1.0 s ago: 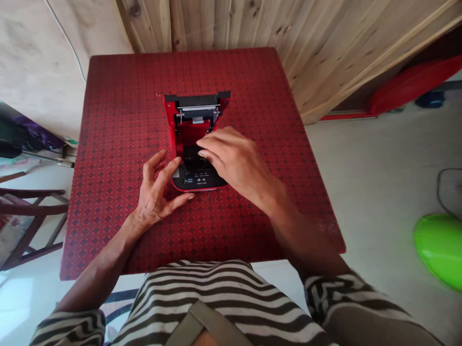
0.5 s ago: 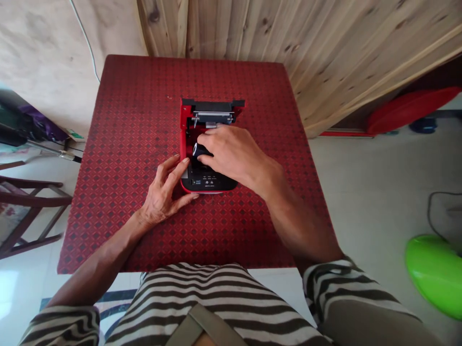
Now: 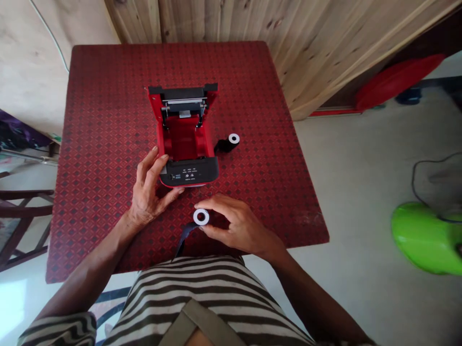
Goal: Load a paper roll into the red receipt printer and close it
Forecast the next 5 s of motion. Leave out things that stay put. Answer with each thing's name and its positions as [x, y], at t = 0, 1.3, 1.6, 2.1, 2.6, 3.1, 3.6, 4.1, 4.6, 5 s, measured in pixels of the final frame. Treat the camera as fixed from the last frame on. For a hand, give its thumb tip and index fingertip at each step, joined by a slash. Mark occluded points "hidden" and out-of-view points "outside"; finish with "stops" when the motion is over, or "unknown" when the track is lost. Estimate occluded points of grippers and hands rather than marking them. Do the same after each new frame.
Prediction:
red and black receipt printer: [186, 143] [186, 143] [186, 143] [186, 143] [186, 143] [190, 151] stops
black paper roll with white core: [231, 142] [297, 170] [184, 152] stops
left hand: [183, 190]/[167, 156] [183, 195]/[170, 162] [183, 196]/[160, 156] [184, 196]/[163, 158] [155, 183]/[143, 135] [164, 122]/[174, 106] [181, 181]/[184, 155] [187, 209]/[187, 157] [178, 195]/[172, 173] [179, 193]/[170, 173]
right hand: [203, 222]/[196, 214] [267, 179]/[242, 143] [194, 152]/[182, 152] [189, 149]/[182, 151] [190, 184]/[180, 170] [194, 171]/[185, 174] [202, 170]/[190, 175] [199, 173]/[190, 174] [221, 162]/[214, 162] [216, 165]/[210, 170]

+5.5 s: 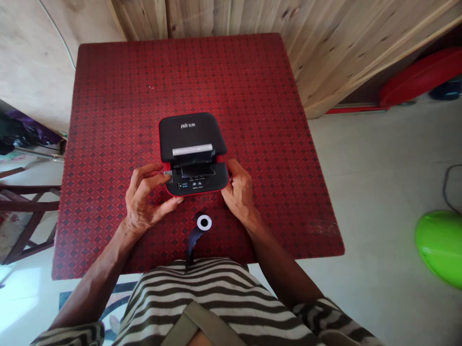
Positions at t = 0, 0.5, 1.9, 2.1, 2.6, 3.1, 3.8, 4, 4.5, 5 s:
black paper roll with white core: [204, 223] [204, 223] [204, 223] [204, 223] [217, 221] [187, 150] [189, 156] stops
black paper roll with white core: [188, 154] [188, 154] [241, 147] stops
left hand: [183, 197]/[169, 176] [182, 198]/[170, 177] [182, 197]/[173, 176] [184, 198]/[175, 177] [184, 197]/[174, 176] [182, 199]/[174, 177] [182, 200]/[175, 177] [164, 196]/[154, 161] [174, 147]/[186, 122] [190, 196]/[191, 161]
right hand: [221, 168]/[215, 173] [203, 152]/[194, 153] [232, 157]/[242, 141] [233, 190]/[239, 184] [213, 220]/[199, 205] [194, 147]/[185, 156] [196, 149]/[182, 154] [200, 179]/[176, 165] [199, 175]/[190, 181] [198, 173]/[189, 178]

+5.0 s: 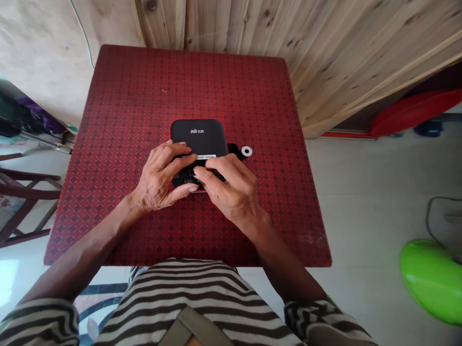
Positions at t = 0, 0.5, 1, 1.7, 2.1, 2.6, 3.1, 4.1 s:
black paper roll with white core: [196, 154] [196, 154] [196, 154] [196, 154] [196, 154] [192, 151] [209, 213] [204, 218]
black paper roll with white core: [245, 153] [245, 153] [245, 153] [245, 153] [245, 153] [245, 153] [245, 153] [255, 157]
left hand: [195, 191]/[198, 159] [196, 200]/[196, 162] [182, 192]/[178, 172] stops
right hand: [204, 170]/[195, 175] [211, 180]/[215, 166] [210, 189]/[215, 179] [211, 189]/[215, 179] [226, 176]/[224, 163] [193, 149]/[189, 151] [207, 217]/[203, 206] [250, 166]/[252, 152]

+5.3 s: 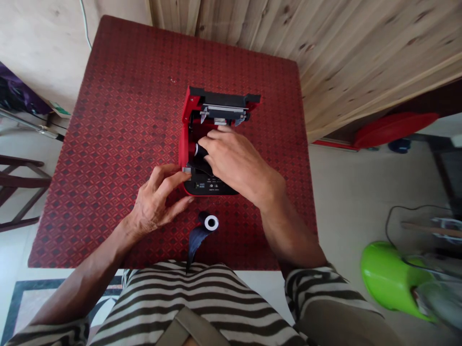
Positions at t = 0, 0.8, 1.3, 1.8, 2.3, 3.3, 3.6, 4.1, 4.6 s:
red and black receipt printer: [214, 147] [214, 147] [212, 146] [214, 147] [218, 154] [218, 156] [212, 156] stops
left hand: [191, 197]/[190, 173] [187, 179]/[185, 147] [215, 106]/[207, 77] [220, 106]/[213, 85] [216, 166]/[214, 140] [200, 207]/[202, 164] [195, 197]/[192, 170] [196, 197]/[191, 171] [198, 197]/[186, 171]
right hand: [208, 150]/[200, 156] [202, 169]/[196, 163] [205, 163]/[205, 162] [213, 166]/[210, 174] [213, 181]/[208, 182] [254, 178]/[247, 167] [243, 177]/[225, 175] [241, 176]/[226, 179] [244, 177]/[228, 183]

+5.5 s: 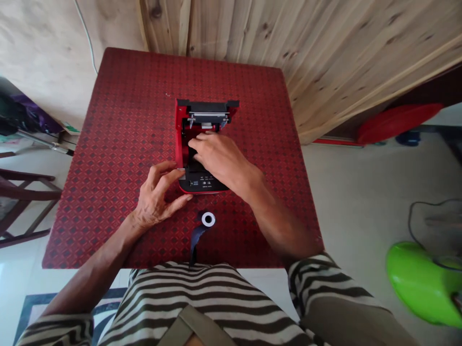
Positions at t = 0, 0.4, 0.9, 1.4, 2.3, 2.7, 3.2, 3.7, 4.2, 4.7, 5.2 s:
black paper roll with white core: [207, 219] [207, 219] [207, 219] [207, 219] [200, 152] [199, 155] stops
black paper roll with white core: [195, 154] [197, 154] [244, 153] stops
left hand: [191, 196]/[184, 171] [191, 196]/[183, 170] [190, 194]/[184, 169] [191, 196]/[184, 169] [191, 196]/[184, 169] [191, 196]/[184, 169] [187, 197]/[181, 167] [202, 115]/[197, 90] [203, 197]/[205, 157] [203, 198]/[206, 160] [202, 198]/[200, 160]
right hand: [196, 148]/[190, 152] [199, 155]/[193, 155] [239, 155]/[245, 149] [222, 212]/[224, 202] [208, 154]/[198, 156] [195, 150]/[194, 154] [197, 173]/[188, 165] [205, 173]/[197, 177] [210, 176]/[199, 178] [208, 181]/[203, 172] [222, 184]/[238, 157]

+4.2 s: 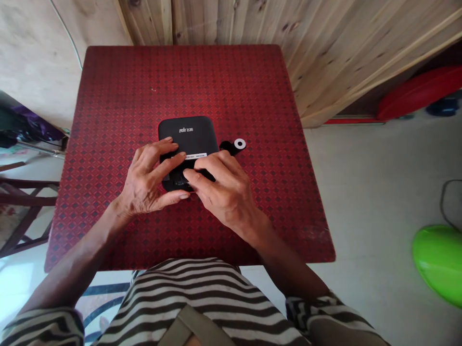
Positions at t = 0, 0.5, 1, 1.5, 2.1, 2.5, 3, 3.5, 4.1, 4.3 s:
black paper roll with white core: [185, 155] [185, 155] [185, 155] [185, 155] [185, 155] [185, 155] [185, 155] [184, 156] [176, 157] [177, 156]
left hand: [186, 199]/[186, 157] [190, 198]/[188, 160] [189, 199]/[180, 160] [179, 196]/[169, 170] [178, 196]/[165, 171] stops
right hand: [192, 176]/[182, 179] [191, 182]/[185, 173] [204, 185]/[215, 155] [199, 196]/[210, 168] [198, 198]/[211, 168] [199, 198]/[211, 170] [216, 195]/[225, 161] [186, 146]/[176, 154] [177, 149]/[166, 142] [183, 148]/[181, 136]

